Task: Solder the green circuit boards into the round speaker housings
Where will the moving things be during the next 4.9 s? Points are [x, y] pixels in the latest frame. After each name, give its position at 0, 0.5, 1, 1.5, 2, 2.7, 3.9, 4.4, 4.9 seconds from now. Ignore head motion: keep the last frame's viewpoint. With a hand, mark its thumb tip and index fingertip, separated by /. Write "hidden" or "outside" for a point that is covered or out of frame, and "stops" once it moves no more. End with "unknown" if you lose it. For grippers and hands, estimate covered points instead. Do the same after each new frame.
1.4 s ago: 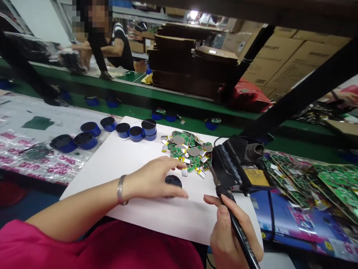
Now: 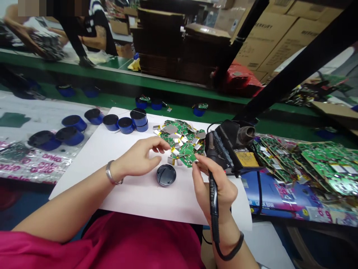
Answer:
black soldering iron: [213, 196] [203, 197] [196, 200] [198, 202] [201, 202] [202, 201] [234, 221] [208, 234] [203, 234]
round blue speaker housing: [166, 175] [167, 177] [165, 183] [167, 182] [168, 182] [169, 182] [166, 181] stops
round green circuit board with battery: [187, 155] [181, 163] [171, 176] [169, 181] stops
left hand: [162, 159]/[172, 153] [169, 195]/[172, 172] [165, 184]/[167, 185] [168, 180]/[172, 181] [169, 181]/[173, 181] [171, 179]/[173, 183] [167, 186]/[168, 191] stops
right hand: [194, 167]/[197, 157] [187, 175]/[193, 165] [180, 188]/[182, 177] [180, 186]/[182, 174] [180, 182]/[183, 171] [181, 184]/[186, 171] [222, 206]/[221, 197] [198, 224]/[199, 224] [191, 222]/[193, 220]

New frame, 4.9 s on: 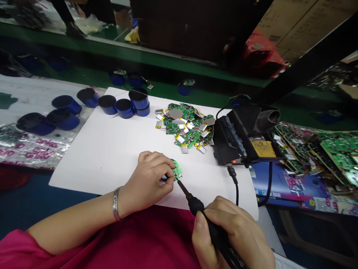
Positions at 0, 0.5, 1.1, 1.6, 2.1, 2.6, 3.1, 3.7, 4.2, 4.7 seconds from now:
black soldering iron: [214, 230] [197, 237] [204, 236] [202, 234] [205, 236] [225, 210] [199, 202] [194, 208] stops
right hand: [199, 215]/[202, 215] [189, 216]/[187, 229] [195, 219]/[196, 238] [194, 215]/[195, 233] [196, 218]/[198, 237] [205, 195]/[210, 180] [184, 181]/[179, 173] [181, 185]/[181, 179] stops

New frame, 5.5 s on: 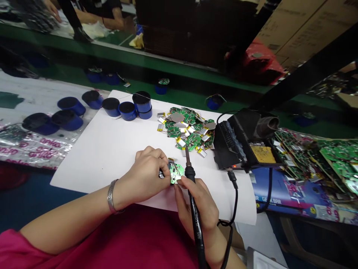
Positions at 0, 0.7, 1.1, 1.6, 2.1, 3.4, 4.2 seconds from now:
black soldering iron: [195, 211] [240, 208] [230, 205] [213, 213] [221, 215] [206, 203] [211, 191]
left hand: [167, 174]/[166, 181] [165, 173]/[166, 180] [163, 173]/[164, 180] [164, 172]/[165, 180] [164, 173]/[165, 179] [174, 182]/[169, 177] [186, 87]/[182, 82]
right hand: [180, 188]/[182, 179] [204, 189]/[214, 195] [197, 188]/[207, 194] [188, 192]/[196, 199] [197, 199]/[204, 202] [190, 179]/[192, 169] [200, 171]/[205, 162]

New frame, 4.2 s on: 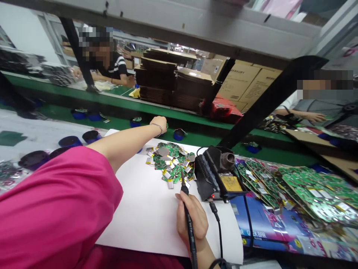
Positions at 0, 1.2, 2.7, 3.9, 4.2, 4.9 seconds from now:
black soldering iron: [189, 223] [174, 161] [188, 177] [226, 224] [209, 216] [187, 211]
round blue speaker housing: [59, 153] [59, 153] [66, 157] [152, 204] stops
round blue speaker housing: [34, 159] [34, 159] [51, 162] [134, 194] [134, 194] hidden
round green circuit board with battery: hidden hidden hidden [179, 171] [179, 173] [168, 176]
left hand: [169, 128]/[167, 125] [81, 163]/[78, 168] [75, 164]/[61, 153] [176, 175]/[175, 173] [175, 172]/[173, 171] unknown
right hand: [181, 203]/[182, 192] [163, 152]/[164, 150] [176, 164]/[179, 160] [211, 194]/[212, 184] [192, 190]/[194, 180] [168, 193]/[175, 186]

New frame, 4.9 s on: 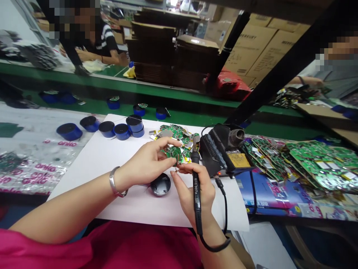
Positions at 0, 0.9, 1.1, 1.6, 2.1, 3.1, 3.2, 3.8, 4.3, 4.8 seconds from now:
black soldering iron: [196, 188] [199, 193] [203, 197] [182, 211] [189, 207] [194, 203] [194, 203] [205, 207] [211, 234] [196, 234]
round green circuit board with battery: [175, 157] [167, 170] [172, 166] [162, 181] stops
right hand: [175, 173]/[183, 166] [179, 174]/[177, 167] [182, 174]/[182, 167] [171, 193]/[168, 184] [171, 191]/[172, 181] [171, 185]/[175, 176] [170, 185]/[175, 176] [187, 188]/[193, 169] [196, 222]/[199, 222] [184, 225]/[185, 223]

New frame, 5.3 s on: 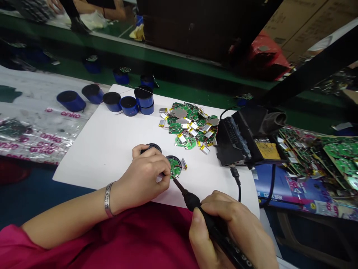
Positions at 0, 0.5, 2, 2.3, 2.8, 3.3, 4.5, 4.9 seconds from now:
black soldering iron: [214, 228] [223, 207] [247, 190] [244, 189] [238, 196] [228, 192] [209, 189] [210, 180]
round blue speaker housing: [173, 167] [173, 167] [173, 167] [173, 167] [173, 168] [173, 168] [186, 99] hidden
round green circuit board with battery: [174, 167] [174, 168] [173, 168] [173, 168] [174, 168] [174, 169] [190, 99] hidden
left hand: [166, 171]/[167, 179] [166, 171]/[167, 179] [164, 167]/[162, 176] [164, 168]/[161, 177] [164, 167]/[161, 175] [165, 169]/[162, 177] [184, 109]/[181, 105] [194, 78]/[188, 71]
right hand: [198, 212]/[203, 215] [200, 188]/[203, 171] [207, 174]/[213, 179] [204, 174]/[212, 181] [202, 181]/[209, 186] [201, 174]/[206, 156] [199, 170]/[204, 161] [200, 168]/[204, 161]

